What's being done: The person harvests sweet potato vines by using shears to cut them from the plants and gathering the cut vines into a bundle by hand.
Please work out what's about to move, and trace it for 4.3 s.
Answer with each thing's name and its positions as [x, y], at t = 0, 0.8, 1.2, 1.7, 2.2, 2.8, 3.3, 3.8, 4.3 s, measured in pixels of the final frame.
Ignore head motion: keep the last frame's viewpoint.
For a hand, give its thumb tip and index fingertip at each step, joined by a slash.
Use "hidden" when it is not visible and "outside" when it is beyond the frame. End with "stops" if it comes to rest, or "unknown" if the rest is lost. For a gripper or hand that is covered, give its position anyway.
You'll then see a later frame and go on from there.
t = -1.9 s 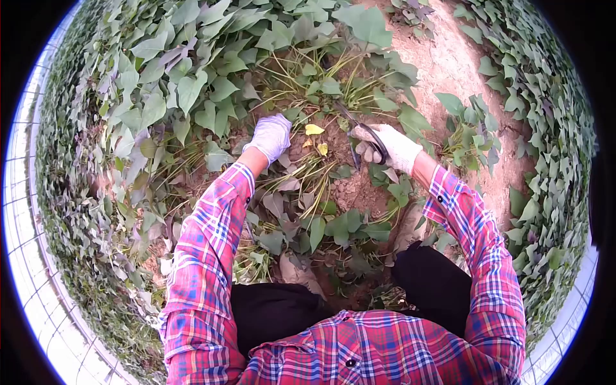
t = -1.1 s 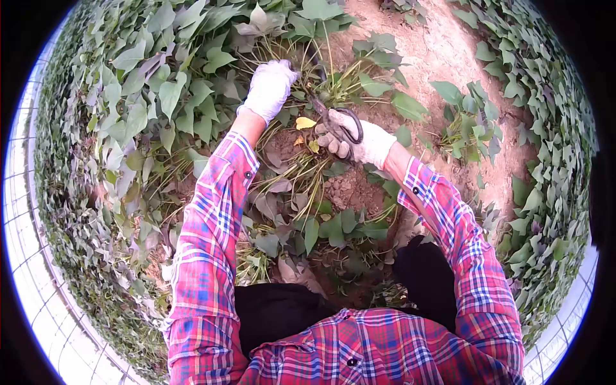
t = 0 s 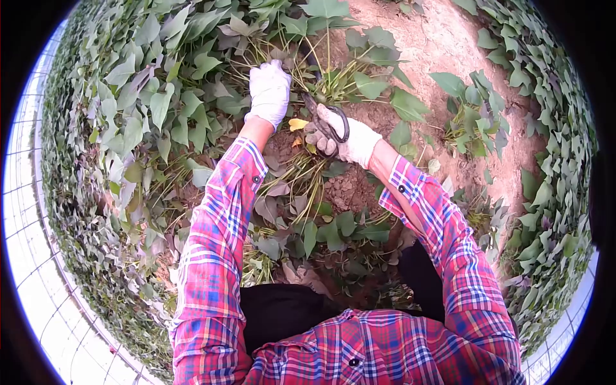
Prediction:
black metal shears: [321, 119] [327, 118] [316, 109] [312, 106] [318, 117] [304, 130] [302, 129] [306, 126] [311, 127]
bundle of sweet potato vines: [260, 46] [241, 36] [259, 43] [257, 44] [230, 18] [169, 43] [207, 107] [222, 94] [222, 98]
left hand: [285, 76]/[283, 74] [245, 48]/[239, 48] [305, 62]/[303, 50] [290, 55]/[286, 54] [226, 29]/[212, 29] [138, 3]/outside [269, 98]/[272, 84] [274, 101]/[278, 90] [281, 106]/[274, 89]
right hand: [322, 107]/[311, 131] [331, 103]/[314, 124] [330, 92]/[296, 116] [317, 89]/[304, 101] [315, 101]/[304, 124] [301, 116]/[294, 139] [308, 111]/[287, 139] [315, 106]/[295, 131] [314, 106]/[298, 135]

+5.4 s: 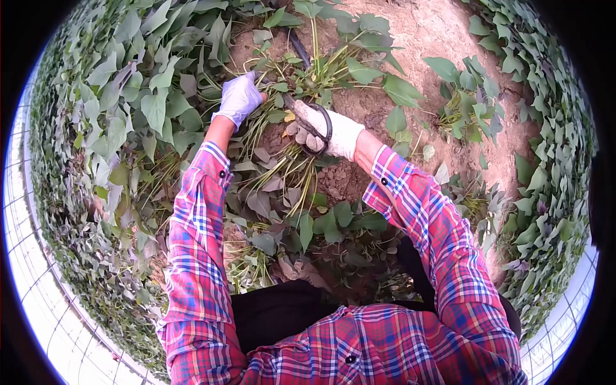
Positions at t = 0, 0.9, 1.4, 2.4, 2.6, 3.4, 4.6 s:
black metal shears: [305, 121] [349, 158] [307, 161] [224, 206] [223, 206] [219, 207] [236, 216]
bundle of sweet potato vines: [207, 94] [219, 186] [187, 194] [192, 237] [175, 243] [170, 224] [162, 223]
left hand: [264, 95]/[258, 75] [178, 184]/[183, 149] [152, 167]/[156, 151] [190, 248]/[198, 238] [160, 240]/[162, 226] [190, 180]/[193, 177] [169, 216]/[166, 206]
right hand: [298, 106]/[292, 125] [335, 159]/[345, 171] [291, 157]/[300, 170] [214, 197]/[233, 217] [219, 185]/[215, 210] [212, 187]/[212, 200] [221, 218]/[227, 218]

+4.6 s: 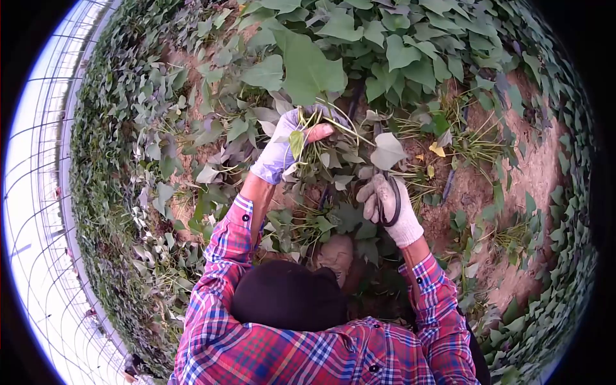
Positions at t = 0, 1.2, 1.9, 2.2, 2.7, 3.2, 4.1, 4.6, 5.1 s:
black metal shears: [383, 183] [354, 154] [350, 197] [348, 178] [343, 180] [342, 179] [383, 120] [401, 123] [395, 113]
bundle of sweet potato vines: [313, 125] [292, 122] [276, 117] [276, 110] [267, 117] [263, 120] [245, 121] [309, 120] [314, 121]
left hand: [332, 128]/[331, 118] [319, 135]/[321, 133] [279, 123]/[273, 109] [289, 109]/[299, 94] [313, 126]/[316, 125] [306, 131]/[318, 127] [234, 80]/[233, 79] [340, 79]/[339, 77] [346, 77]/[345, 72]
right hand: [377, 175]/[365, 177] [338, 153]/[335, 159] [349, 190]/[340, 207] [367, 161]/[333, 171] [355, 164]/[335, 174] [356, 163]/[332, 183] [387, 106]/[371, 130] [399, 98]/[383, 121] [395, 92]/[382, 112]

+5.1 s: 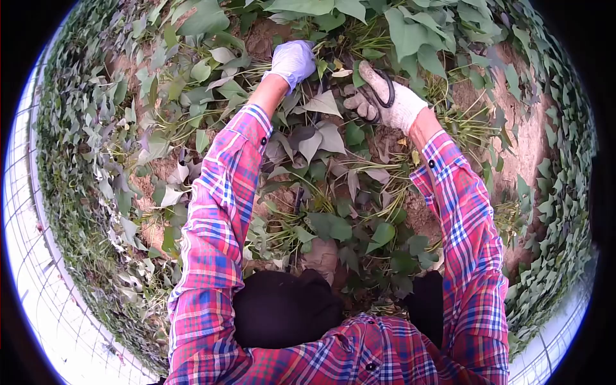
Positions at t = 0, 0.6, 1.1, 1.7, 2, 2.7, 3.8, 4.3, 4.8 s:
black metal shears: [368, 88] [369, 115] [387, 178] [332, 130] [269, 112] [253, 114] [528, 273] [480, 336] [495, 312]
bundle of sweet potato vines: [279, 111] [223, 108] [226, 188] [220, 175] [228, 170] [227, 155] [201, 203] [149, 342] [175, 281]
left hand: [310, 59]/[308, 54] [175, 88]/[185, 81] [246, 175]/[248, 172] [212, 137]/[207, 122] [217, 149]/[215, 136] [218, 117]/[216, 120] [193, 196]/[194, 193] [152, 340]/[130, 321] [203, 294]/[189, 264]
right hand: [365, 64]/[353, 89] [374, 99]/[356, 120] [384, 174]/[379, 193] [333, 122]/[328, 146] [262, 101]/[269, 126] [236, 99]/[246, 123] [522, 293]/[514, 286] [473, 354]/[483, 334] [485, 328]/[500, 307]

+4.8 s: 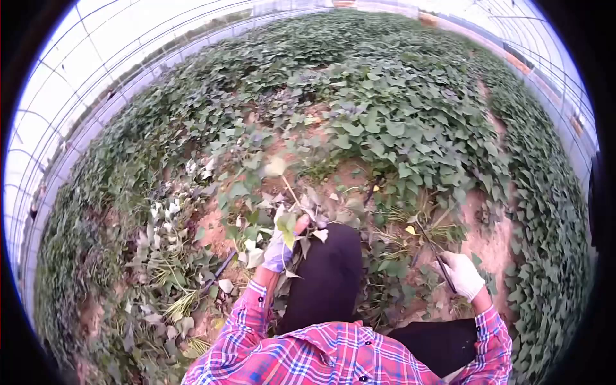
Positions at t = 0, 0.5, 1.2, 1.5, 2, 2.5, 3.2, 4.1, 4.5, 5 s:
black metal shears: [439, 259] [448, 251] [449, 254] [444, 260] [439, 262] [427, 257] [369, 199] [376, 185] [384, 193] [404, 193]
bundle of sweet potato vines: [289, 219] [286, 217] [254, 231] [245, 242] [284, 223] [309, 216] [320, 226] [311, 200] [363, 175] [365, 193]
left hand: [306, 228]/[299, 219] [295, 217]/[289, 208] [257, 228]/[250, 219] [236, 237]/[230, 228] [288, 229]/[281, 220] [317, 217]/[315, 212] [322, 227]/[319, 224] [313, 199]/[314, 204] [371, 167]/[373, 162] [373, 193]/[377, 188]
right hand: [436, 265]/[443, 263] [446, 258]/[454, 262] [449, 260]/[457, 261] [442, 262]/[452, 264] [438, 269]/[442, 271] [428, 259]/[432, 263] [368, 199]/[372, 200] [378, 181]/[381, 184] [387, 194]/[388, 195] [401, 190]/[400, 198]

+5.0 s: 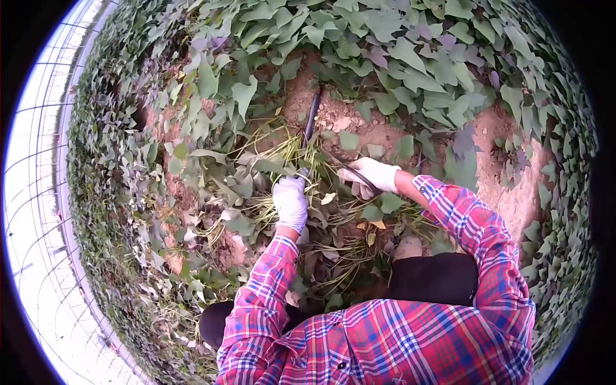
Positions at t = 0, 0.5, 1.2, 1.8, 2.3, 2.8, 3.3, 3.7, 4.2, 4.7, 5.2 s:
black metal shears: [350, 172] [356, 162] [353, 164] [347, 164] [347, 165] [339, 160] [339, 155] [337, 152] [338, 149] [335, 149] [338, 169]
bundle of sweet potato vines: [281, 193] [267, 187] [287, 167] [283, 173] [290, 178] [282, 176] [293, 189] [285, 175] [283, 172] [282, 172] [233, 183]
left hand: [296, 185]/[302, 170] [268, 174]/[262, 167] [293, 142]/[289, 131] [289, 141]/[287, 137] [294, 154]/[290, 143] [286, 150]/[280, 144] [305, 174]/[298, 164] [290, 151]/[279, 140] [284, 152]/[277, 138] [282, 152]/[279, 140] [230, 167]/[217, 167]
right hand: [342, 173]/[345, 183] [346, 158]/[349, 172] [351, 149]/[341, 172] [341, 150]/[338, 173] [336, 149]/[336, 169] [332, 146]/[329, 167] [333, 145]/[333, 166] [331, 139]/[330, 162] [335, 154]/[336, 163] [329, 151]/[336, 164] [333, 171]/[338, 179]

